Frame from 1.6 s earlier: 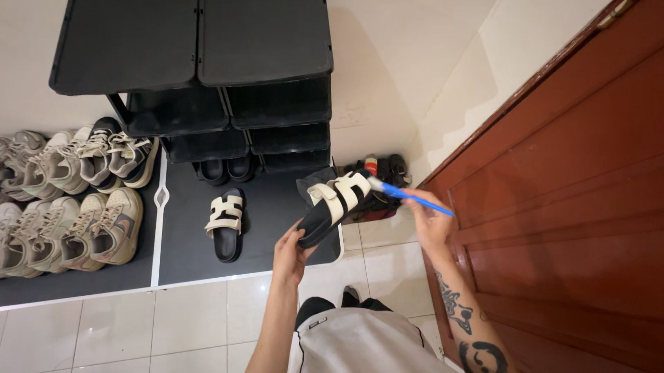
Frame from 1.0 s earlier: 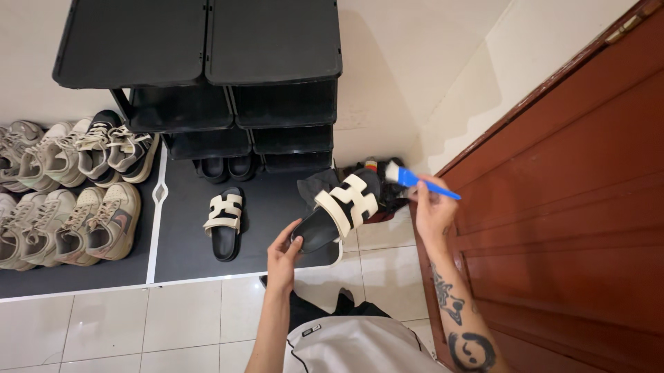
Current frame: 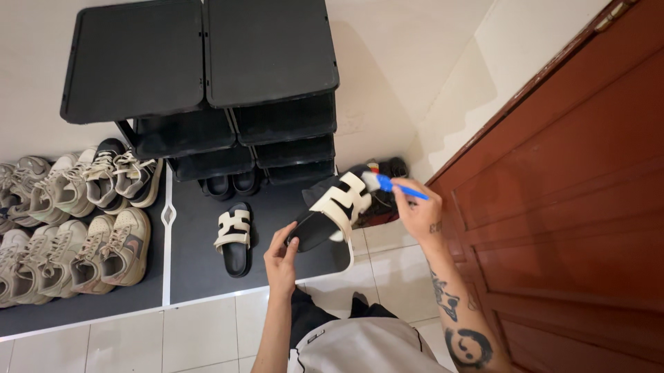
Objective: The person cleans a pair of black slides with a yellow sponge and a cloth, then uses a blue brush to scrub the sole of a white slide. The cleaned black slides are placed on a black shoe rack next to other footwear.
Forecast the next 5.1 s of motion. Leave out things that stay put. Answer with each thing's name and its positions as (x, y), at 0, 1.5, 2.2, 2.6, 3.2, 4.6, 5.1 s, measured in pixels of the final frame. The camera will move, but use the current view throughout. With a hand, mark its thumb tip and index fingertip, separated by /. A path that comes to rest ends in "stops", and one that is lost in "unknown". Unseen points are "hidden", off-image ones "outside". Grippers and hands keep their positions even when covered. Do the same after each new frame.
white slide with black sole: (331, 210) (353, 219) (366, 228) (354, 222) (347, 220) (340, 216) (332, 219)
blue brush with white bristles: (394, 186) (414, 188) (398, 185) (437, 184) (378, 223) (362, 234) (363, 228)
left hand: (299, 239)/(297, 224) (315, 260)/(334, 245) (335, 264)/(303, 237) (320, 251)/(308, 229) (324, 240)/(320, 223) (309, 240)/(306, 223) (292, 239)/(290, 225)
right hand: (396, 189)/(396, 182) (421, 189)/(417, 183) (417, 198)/(404, 187) (445, 184)/(444, 180) (381, 222)/(378, 219) (366, 240)/(360, 229) (368, 233)/(363, 223)

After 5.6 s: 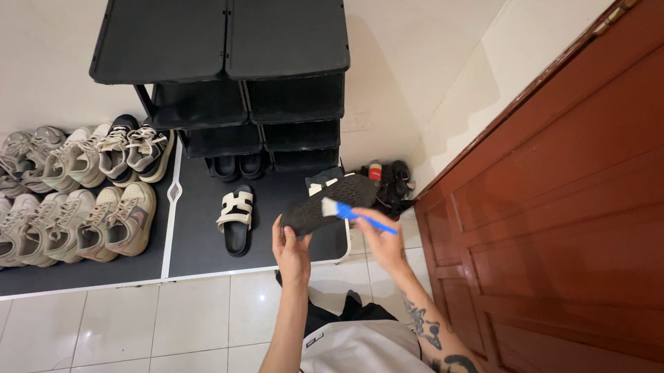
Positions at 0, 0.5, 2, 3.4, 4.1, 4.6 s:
white slide with black sole: (329, 205) (329, 206) (304, 219) (294, 219) stops
blue brush with white bristles: (357, 217) (363, 210) (323, 230) (318, 239) (333, 228) (331, 238)
left hand: (287, 227)/(286, 213) (290, 225)/(288, 212) (267, 238)/(266, 225) (254, 237)/(256, 224) (247, 237)/(250, 222) (245, 238)/(248, 223)
right hand: (361, 222)/(357, 211) (368, 213)/(363, 204) (323, 231)/(320, 222) (316, 237)/(312, 233) (330, 231)/(327, 225) (330, 234)/(327, 230)

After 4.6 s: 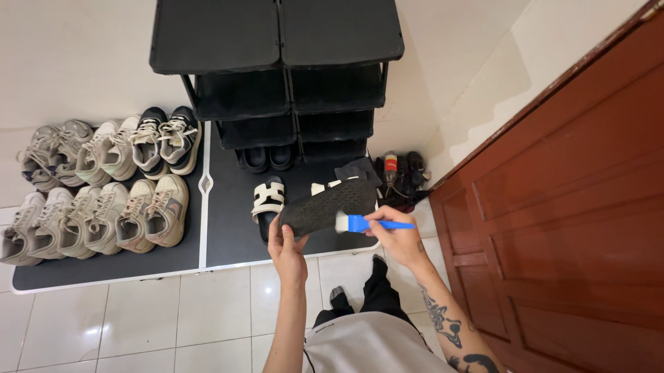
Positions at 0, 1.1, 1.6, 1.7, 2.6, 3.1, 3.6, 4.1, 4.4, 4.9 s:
blue brush with white bristles: (372, 224) (379, 220) (392, 207) (385, 220) (382, 212) (362, 222) (341, 232) (335, 234) (341, 230) (345, 223)
left hand: (285, 225)/(285, 212) (273, 233)/(274, 220) (267, 232)/(271, 219) (269, 231)/(272, 217) (280, 224)/(280, 212) (282, 225)/(281, 212) (294, 220)/(293, 207) (298, 218)/(298, 206) (296, 214)/(295, 201) (293, 210)/(291, 198)
right hand: (371, 219)/(367, 216) (378, 218)/(378, 212) (388, 209)/(389, 203) (384, 214)/(384, 210) (379, 216)/(375, 212) (365, 221)/(360, 217) (343, 231)/(339, 226) (335, 231)/(331, 227) (341, 226)/(339, 226) (345, 222)/(343, 220)

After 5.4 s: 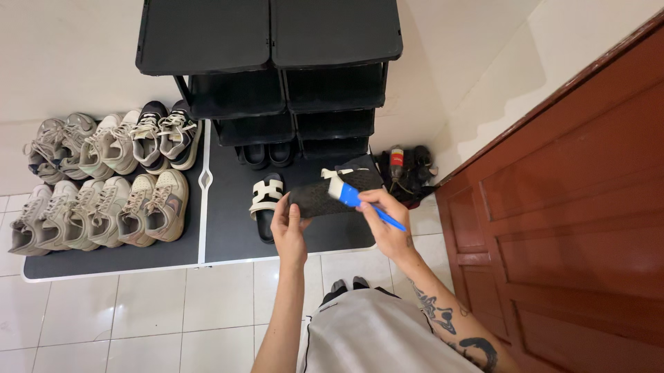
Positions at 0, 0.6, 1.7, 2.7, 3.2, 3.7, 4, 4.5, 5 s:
white slide with black sole: (334, 195) (344, 196) (339, 184) (312, 187) stops
blue brush with white bristles: (365, 204) (394, 196) (403, 203) (369, 193) (356, 188) (333, 210) (324, 211) (346, 185) (316, 213)
left hand: (295, 205)/(294, 192) (302, 204)/(303, 193) (294, 198)/(294, 186) (263, 201)/(269, 189) (266, 199)/(269, 187) (267, 200)/(270, 188) stops
right hand: (359, 210)/(357, 206) (390, 199)/(388, 196) (404, 198)/(403, 196) (369, 187)/(367, 187) (357, 191)/(354, 187) (344, 200)/(339, 197) (336, 200)/(330, 197) (345, 190)/(342, 184) (320, 216)/(318, 208)

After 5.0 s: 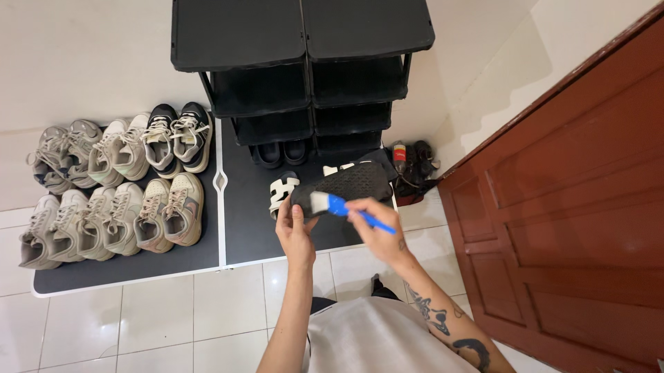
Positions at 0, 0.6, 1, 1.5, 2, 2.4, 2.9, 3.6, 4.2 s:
white slide with black sole: (340, 189) (337, 186) (338, 185) (330, 179) (326, 180) (333, 183) (330, 185) stops
blue brush with white bristles: (350, 211) (408, 179) (339, 208) (377, 193) (380, 189) (340, 207) (379, 182) (397, 187) (402, 181)
left hand: (296, 205)/(297, 192) (292, 205)/(292, 191) (295, 205)/(292, 191) (285, 201)/(285, 189) (282, 206)/(283, 193) (288, 206)/(287, 193) (288, 207)/(286, 193) (285, 210)/(285, 196) (281, 211)/(281, 196)
right hand: (353, 214)/(351, 207) (402, 181)/(403, 175) (345, 211)/(337, 206) (373, 196)/(373, 190) (379, 189)/(377, 184) (344, 210)/(339, 203) (376, 184)/(377, 177) (396, 189)/(397, 182) (403, 183)/(403, 175)

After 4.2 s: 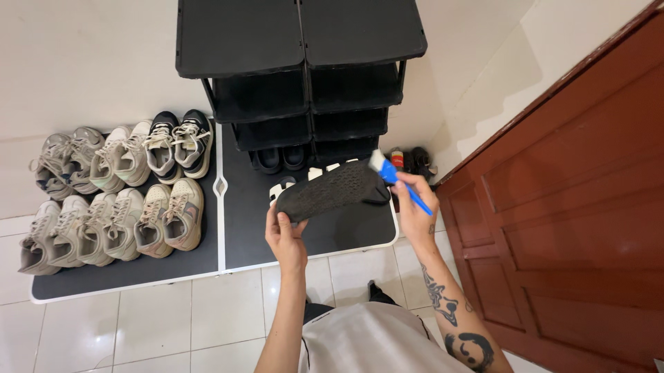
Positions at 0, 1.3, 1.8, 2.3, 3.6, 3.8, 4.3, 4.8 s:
white slide with black sole: (328, 190) (333, 191) (349, 194) (346, 214) (316, 195) (315, 197) (322, 200) (326, 207)
blue brush with white bristles: (398, 182) (371, 203) (401, 195) (386, 184) (346, 238) (356, 206) (363, 216) (365, 193)
left hand: (280, 212)/(281, 198) (289, 212)/(274, 196) (315, 225)/(308, 204) (335, 230)/(322, 200) (311, 212)/(296, 186) (312, 212)/(297, 185) (317, 212)/(305, 185) (314, 219)/(308, 194)
right hand: (399, 184)/(399, 177) (375, 201)/(370, 199) (403, 179)/(389, 169) (375, 174)/(370, 163) (342, 237)/(332, 234) (354, 213)/(349, 199) (366, 222)/(354, 214) (365, 195)/(357, 186)

